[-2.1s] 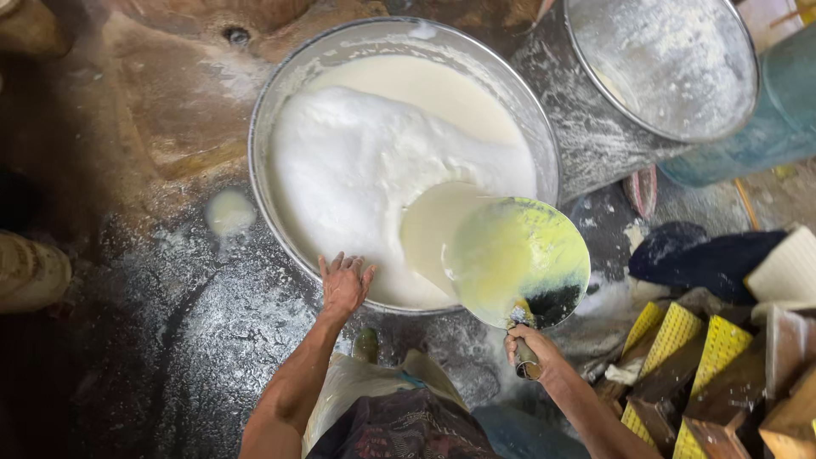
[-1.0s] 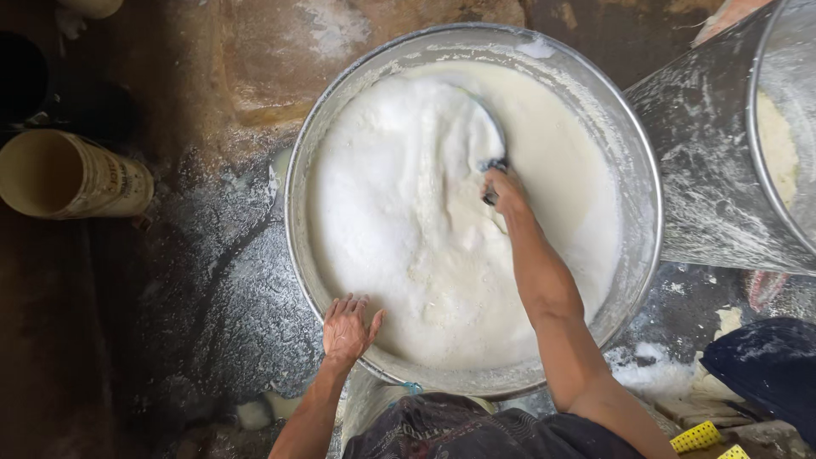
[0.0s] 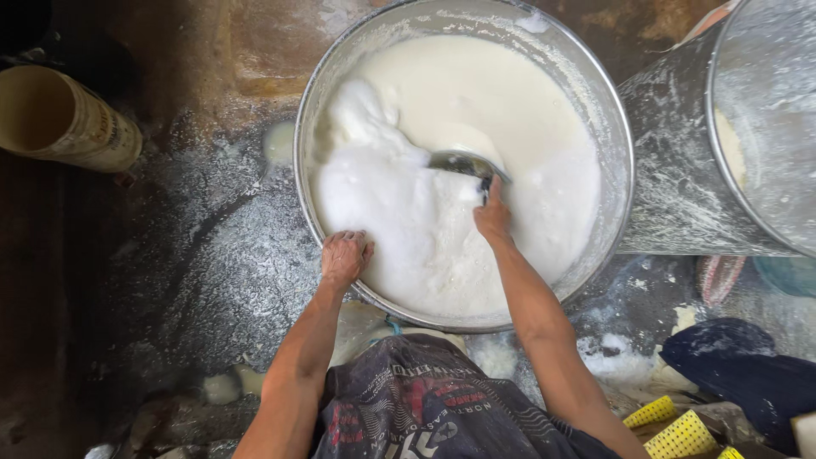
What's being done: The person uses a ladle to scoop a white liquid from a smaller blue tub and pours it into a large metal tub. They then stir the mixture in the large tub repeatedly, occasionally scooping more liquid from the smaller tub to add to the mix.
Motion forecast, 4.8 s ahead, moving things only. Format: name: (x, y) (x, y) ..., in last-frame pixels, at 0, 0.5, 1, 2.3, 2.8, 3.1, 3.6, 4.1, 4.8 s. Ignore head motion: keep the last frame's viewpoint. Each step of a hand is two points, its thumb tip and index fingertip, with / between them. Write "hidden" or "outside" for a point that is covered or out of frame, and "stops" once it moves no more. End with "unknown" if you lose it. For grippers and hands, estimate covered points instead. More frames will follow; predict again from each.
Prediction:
wide yellow-green ladle with metal handle: (465, 167) (540, 228) (517, 161) (461, 161) (531, 231) (518, 202) (462, 99) (409, 112) (514, 188)
left hand: (370, 243)/(363, 236) (373, 244)/(366, 224) (368, 250)/(359, 228) (370, 244)/(363, 226) (373, 245)/(367, 225) (369, 248)/(364, 227) (362, 255)/(356, 235) (360, 256)/(351, 238) (370, 245)/(366, 227)
right hand: (478, 205)/(501, 166) (540, 279)/(571, 259) (502, 202)/(510, 209) (471, 196)/(493, 156) (534, 272)/(556, 258) (509, 248)/(519, 250) (466, 142)/(475, 136) (425, 144)/(443, 105) (520, 226)/(551, 195)

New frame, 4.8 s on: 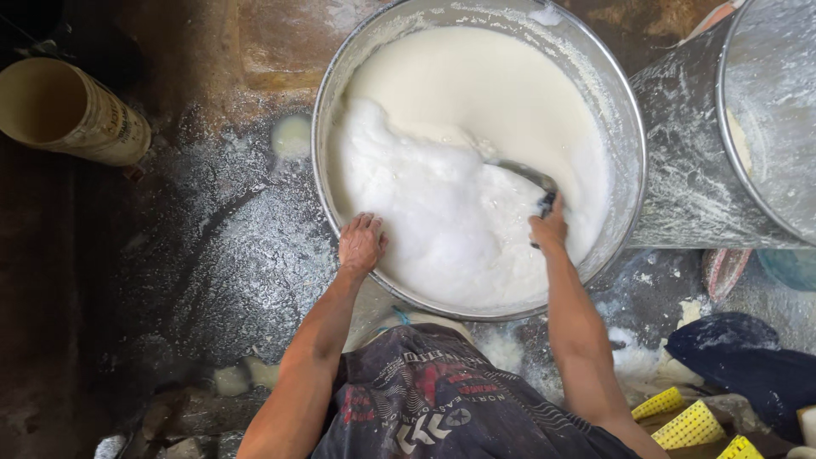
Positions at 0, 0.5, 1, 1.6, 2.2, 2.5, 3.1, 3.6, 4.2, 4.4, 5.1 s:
wide yellow-green ladle with metal handle: (525, 180) (531, 211) (483, 124) (410, 112) (487, 168) (529, 211) (497, 165) (419, 89) (459, 157) (486, 183) (585, 271)
left hand: (383, 235)/(379, 218) (383, 238)/(380, 222) (374, 241)/(369, 226) (372, 246)/(364, 228) (382, 237)/(377, 220) (384, 235)/(379, 219) (378, 239)/(372, 225) (371, 243)/(364, 230) (373, 239)/(369, 225) (380, 236)/(377, 221) (412, 268)/(417, 249)
right hand: (531, 217)/(562, 186) (531, 254)/(542, 250) (486, 163)/(488, 167) (425, 145)/(440, 101) (501, 207)/(523, 168) (536, 252)/(562, 226) (494, 208)/(502, 213) (441, 121)/(449, 104) (472, 190)/(491, 158) (495, 221)/(516, 190) (543, 384)/(602, 373)

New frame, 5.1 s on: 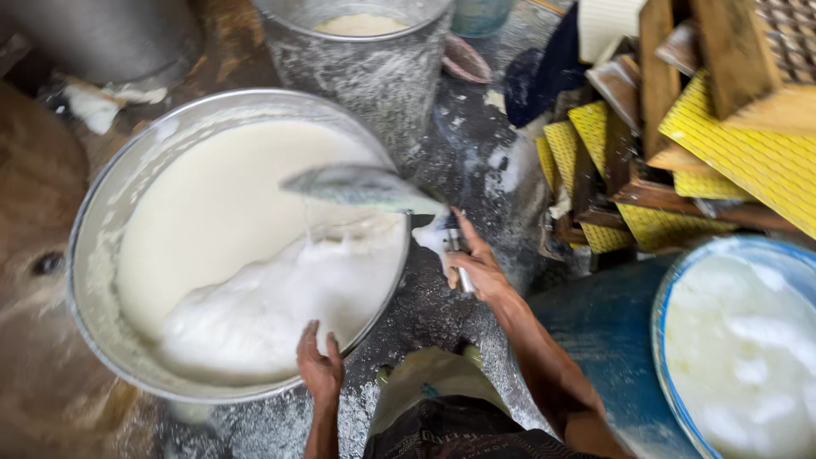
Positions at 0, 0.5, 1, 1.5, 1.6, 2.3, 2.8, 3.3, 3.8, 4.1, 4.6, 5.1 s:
wide yellow-green ladle with metal handle: (367, 191) (731, 271) (776, 377) (763, 324) (756, 315) (464, 231) (409, 170) (736, 278) (768, 381) (761, 339) (670, 261) (446, 228)
left hand: (331, 332)/(318, 320) (554, 329)/(555, 304) (624, 358)/(617, 319) (618, 342)/(609, 305) (587, 326)/(578, 291) (354, 311)/(324, 300) (364, 310)/(338, 297) (604, 344)/(605, 307) (637, 372)/(637, 332) (642, 370)/(642, 329) (496, 315)/(474, 283) (291, 341)/(261, 332)
right hand: (448, 258)/(456, 208) (670, 338)/(677, 331) (713, 411)/(720, 419) (738, 385)/(739, 387) (746, 379)/(746, 382) (504, 284)/(509, 292) (459, 234)/(462, 224) (702, 349)/(710, 344) (717, 400)/(707, 408) (719, 381)/(722, 387) (676, 334)/(678, 346) (480, 282)/(486, 288)

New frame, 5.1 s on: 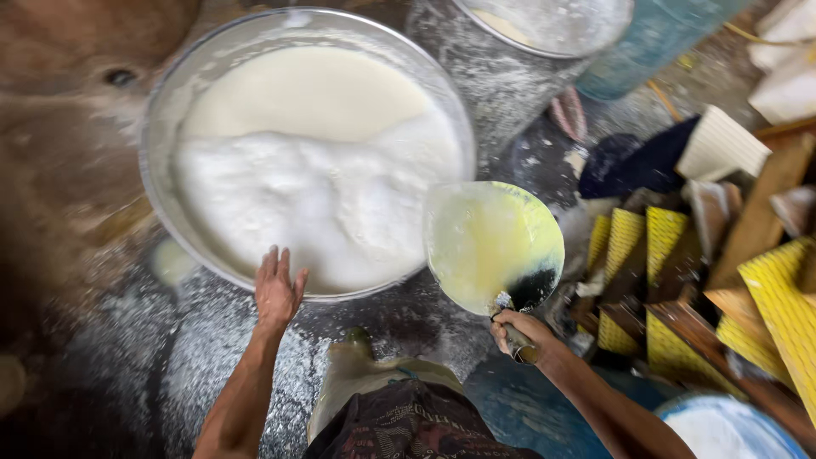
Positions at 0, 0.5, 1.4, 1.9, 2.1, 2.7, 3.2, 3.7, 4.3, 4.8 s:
wide yellow-green ladle with metal handle: (495, 251) (463, 146) (256, 130) (261, 175) (299, 173) (406, 164) (359, 143) (251, 121) (289, 163) (378, 154)
left hand: (306, 269)/(285, 246) (281, 252)/(267, 247) (274, 267)/(264, 262) (270, 266)/(260, 260) (268, 262)/(259, 255) (274, 260)/(263, 253) (278, 267)/(269, 260) (278, 272)/(270, 265) (274, 267)/(268, 264) (273, 263)/(265, 256)
right hand: (497, 316)/(501, 324) (486, 220)/(495, 210) (284, 130)/(288, 129) (294, 180)/(279, 144) (332, 179)/(319, 144) (430, 187)/(436, 168) (377, 178)/(382, 181) (283, 133)/(288, 129) (317, 171)/(309, 136) (407, 169)/(412, 138)

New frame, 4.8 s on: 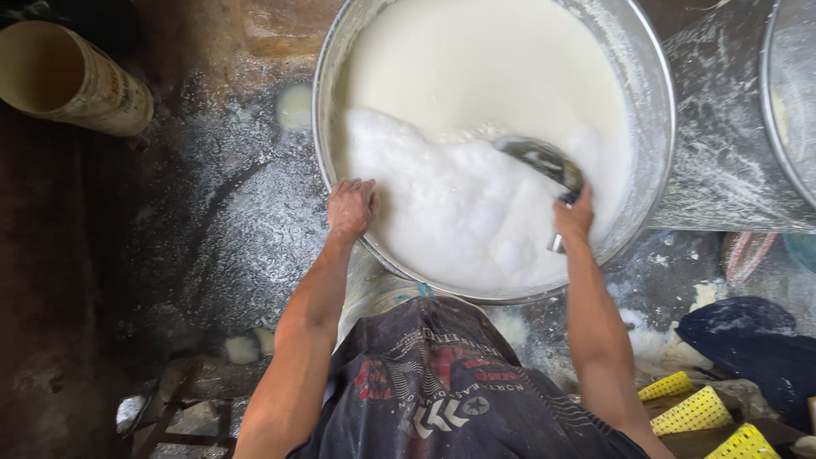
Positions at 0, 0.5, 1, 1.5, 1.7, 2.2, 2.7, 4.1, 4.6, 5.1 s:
wide yellow-green ladle with metal handle: (541, 163) (536, 171) (474, 55) (431, 92) (460, 111) (549, 166) (545, 165) (493, 132) (549, 199) (516, 126)
right hand: (555, 199)/(587, 173) (535, 217)/(540, 223) (485, 101)/(490, 100) (448, 120)/(464, 76) (477, 139)/(491, 95) (559, 201)/(591, 173) (535, 212)/(538, 218) (516, 161)/(536, 127) (558, 243)/(578, 230) (512, 172)/(517, 181)

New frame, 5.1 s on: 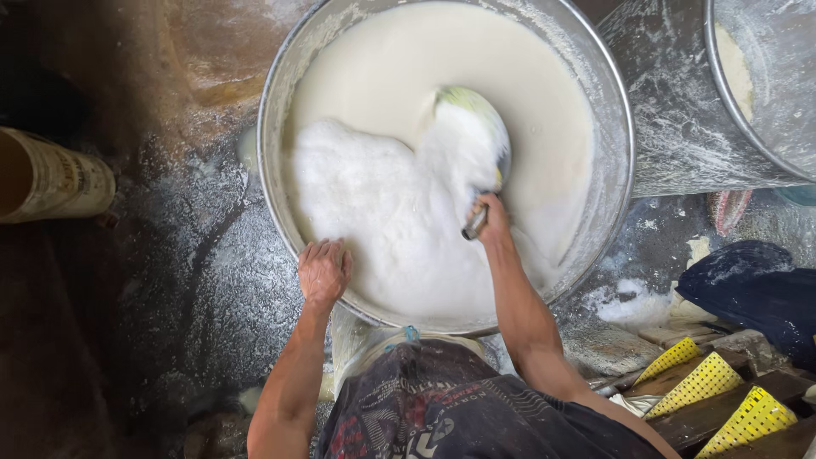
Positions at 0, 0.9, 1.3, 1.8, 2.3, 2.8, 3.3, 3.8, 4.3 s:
wide yellow-green ladle with metal handle: (471, 142) (392, 138) (455, 182) (491, 256) (648, 446) outside outside outside outside
left hand: (345, 251)/(340, 240) (341, 253)/(337, 240) (346, 244)/(342, 231) (348, 238)/(344, 226) (461, 365)/(471, 350) outside outside outside (513, 319)/(514, 306)
right hand: (477, 188)/(483, 196) (416, 154)/(425, 123) (469, 203)/(480, 173) (495, 292)/(519, 255) outside outside outside outside outside

